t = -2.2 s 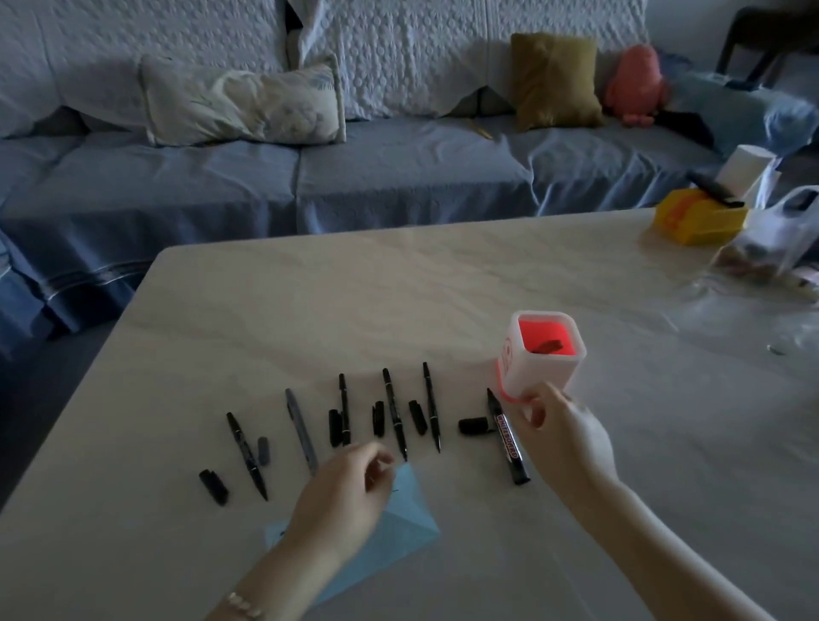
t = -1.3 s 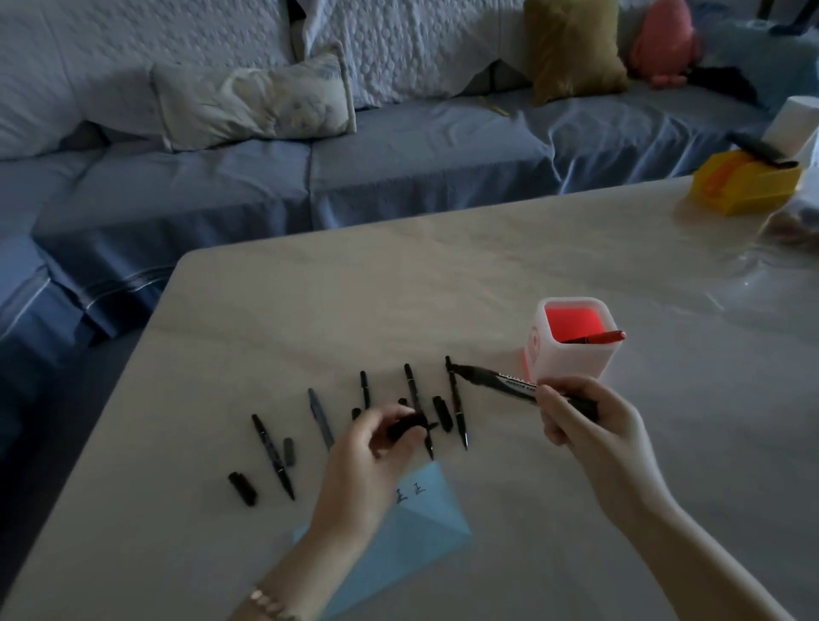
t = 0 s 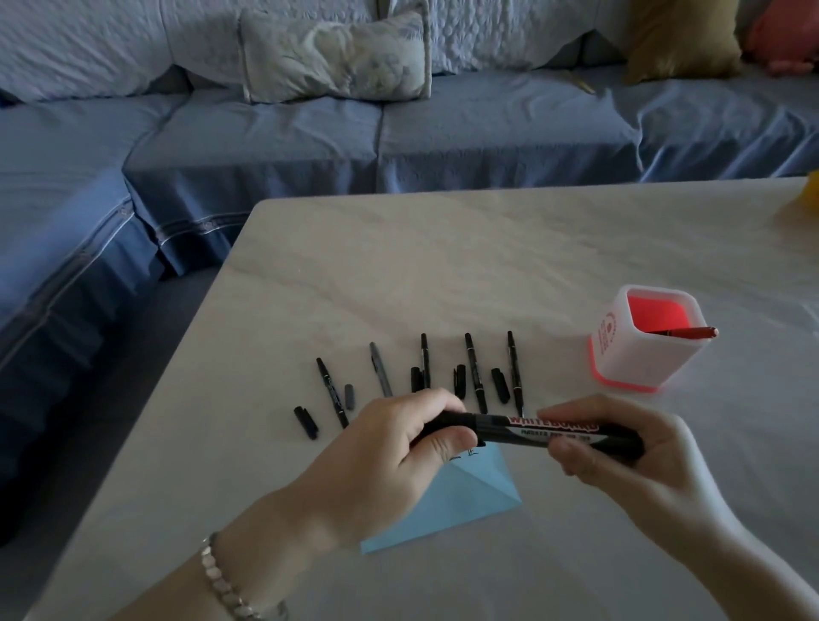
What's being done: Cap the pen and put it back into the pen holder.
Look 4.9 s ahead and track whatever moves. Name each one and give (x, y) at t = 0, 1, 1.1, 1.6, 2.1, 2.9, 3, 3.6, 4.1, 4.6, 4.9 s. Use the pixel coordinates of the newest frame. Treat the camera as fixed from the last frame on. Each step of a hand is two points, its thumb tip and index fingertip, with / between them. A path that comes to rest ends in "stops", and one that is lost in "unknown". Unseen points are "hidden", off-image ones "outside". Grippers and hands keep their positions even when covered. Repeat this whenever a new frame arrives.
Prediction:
thick black marker: (557, 434) (714, 282) (715, 274) (652, 320) stops
thick black marker cap: (450, 426) (798, 274) (794, 253) (659, 305) (666, 290) stops
thin black pen: (514, 373) (514, 373) (514, 373) (514, 373) (514, 373) (540, 357) (562, 348) (583, 380) (581, 413) (651, 332) (705, 315)
black pen cap: (500, 385) (500, 385) (500, 385) (500, 385) (509, 389) (433, 415) (440, 418) (469, 420) (494, 443) (669, 358) (750, 318)
left hand: (478, 424)/(476, 438) (505, 377)/(502, 372) (511, 378)/(495, 358) (515, 390)/(499, 370) (493, 397)/(507, 385) (444, 410)/(455, 405) (452, 412)/(464, 412) (495, 422)/(510, 417) (522, 439)/(541, 444) (466, 373)/(462, 377) (454, 365)/(447, 376)
right hand: (537, 471)/(532, 426) (699, 277)/(703, 270) (720, 255)/(716, 260) (646, 321)/(647, 308) (551, 369)/(538, 363) (531, 357)/(529, 373) (541, 349)/(533, 357) (557, 380)/(547, 385) (560, 445)/(531, 427) (646, 347)/(624, 350) (726, 311)/(709, 307)

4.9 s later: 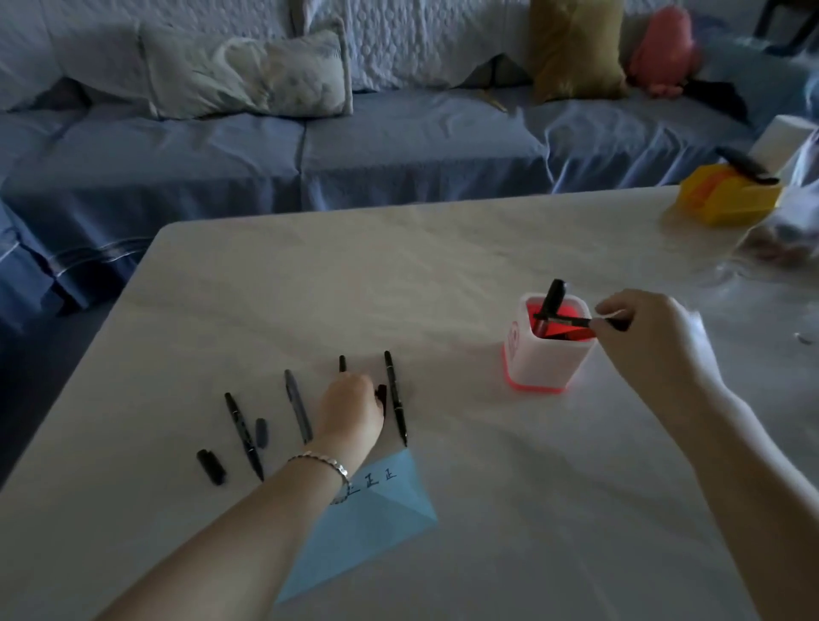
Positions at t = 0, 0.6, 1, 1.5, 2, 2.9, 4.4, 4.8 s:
black pen cap: (618, 323) (542, 335) (542, 335) (542, 335) (542, 335) (542, 335) hidden hidden
thin black pen: (395, 398) (395, 398) (409, 395) (429, 358) (434, 392) (425, 411) hidden hidden
black pen cap: (381, 398) (389, 400) (334, 418) (342, 437) (358, 445) (425, 465) hidden hidden
thin black pen: (342, 365) (342, 365) (342, 365) (342, 365) (342, 365) (342, 365) (344, 405) (363, 407)
black pen cap: (331, 408) (331, 408) (331, 408) (331, 408) (331, 408) (331, 408) (296, 413) (286, 445)
left hand: (372, 387)/(367, 398) (388, 407)/(381, 414) (347, 416)/(337, 440) (364, 433)/(374, 440) (385, 437)/(395, 430) (434, 468)/(446, 497) (310, 409)/(307, 409) (307, 434)/(309, 432)
right hand: (603, 316)/(591, 312) (575, 366)/(585, 320) (416, 387)/(432, 386) (442, 352)/(445, 358) (455, 373)/(459, 384) (425, 428)/(414, 430) (353, 394)/(374, 408) (378, 397)/(382, 411)

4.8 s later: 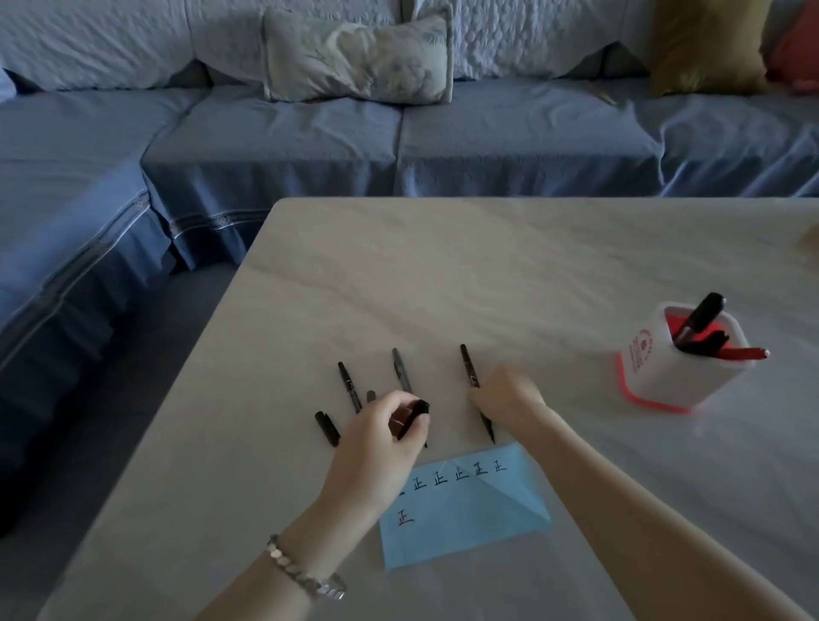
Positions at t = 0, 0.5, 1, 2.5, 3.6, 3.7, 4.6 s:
thin black pen: (477, 392) (613, 390) (604, 409) (697, 320) hidden hidden hidden
black pen cap: (412, 416) (498, 438) (503, 447) (733, 312) hidden hidden hidden
gray pen: (403, 375) (403, 375) (403, 375) (403, 375) (403, 384) (415, 395) (572, 404)
gray pen cap: (371, 396) (371, 396) (371, 396) hidden (371, 402) (372, 404) (465, 433)
left hand: (430, 409)/(433, 407) (509, 435)/(520, 430) (521, 452)/(534, 439) (392, 388)/(391, 371) (383, 406)/(384, 397) (385, 408)/(386, 400) (481, 439)/(492, 421)
right hand: (480, 385)/(487, 399) (594, 392)/(591, 392) (572, 409)/(567, 421) (706, 308)/(699, 298) (413, 396)/(424, 394) (414, 397)/(422, 410) (536, 393)/(522, 410)

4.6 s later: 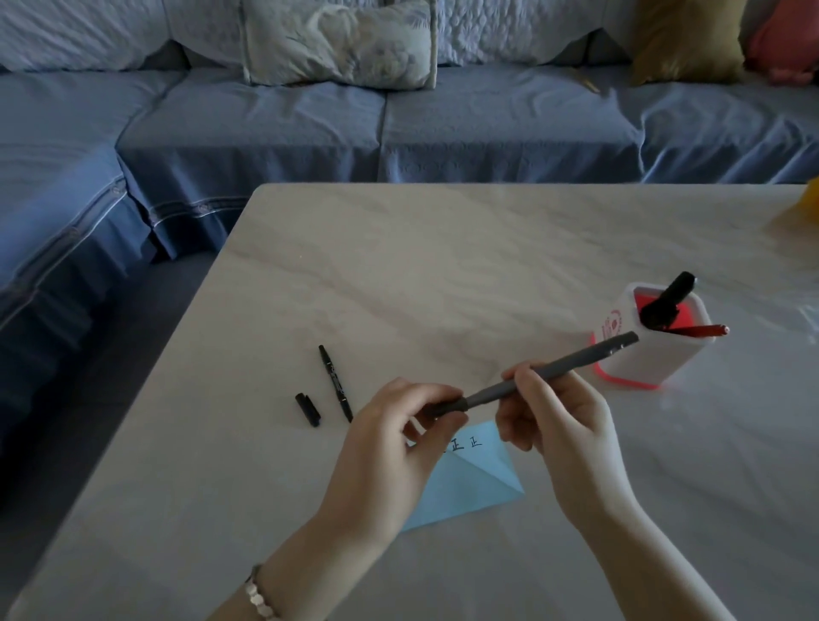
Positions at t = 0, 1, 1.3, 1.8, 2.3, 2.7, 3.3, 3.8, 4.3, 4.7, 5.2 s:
gray pen: (544, 373) (591, 399) (774, 289) (687, 316) (659, 314) stops
gray pen cap: (445, 408) (515, 423) (678, 284) hidden hidden hidden hidden hidden hidden hidden hidden
thin black pen: (335, 383) (335, 383) (335, 383) (335, 383) (335, 383) (331, 387) (463, 357) (565, 398) (562, 412) (562, 430) (592, 438)
black pen cap: (307, 410) (307, 410) (307, 410) (307, 410) (305, 402) (281, 418) (346, 410) (431, 416) (432, 425) (455, 448) (499, 456)
left hand: (461, 414)/(472, 396) (490, 425)/(496, 415) (463, 401)/(475, 391) (400, 404)/(410, 399) (321, 404)/(303, 394) (293, 417)/(292, 403) (376, 405)/(379, 396) (455, 420)/(467, 410) (457, 430)/(476, 422) (487, 452)/(501, 443) (501, 459)/(519, 472)
right hand: (515, 368)/(501, 385) (551, 407)/(562, 401) (788, 256)/(777, 261) (676, 301)/(676, 284) (484, 359)/(472, 356) (350, 387)/(363, 380) (446, 348)/(447, 368) (533, 374)/(525, 404) (523, 389)/(522, 421) (498, 405)/(499, 440) (517, 426)/(518, 462)

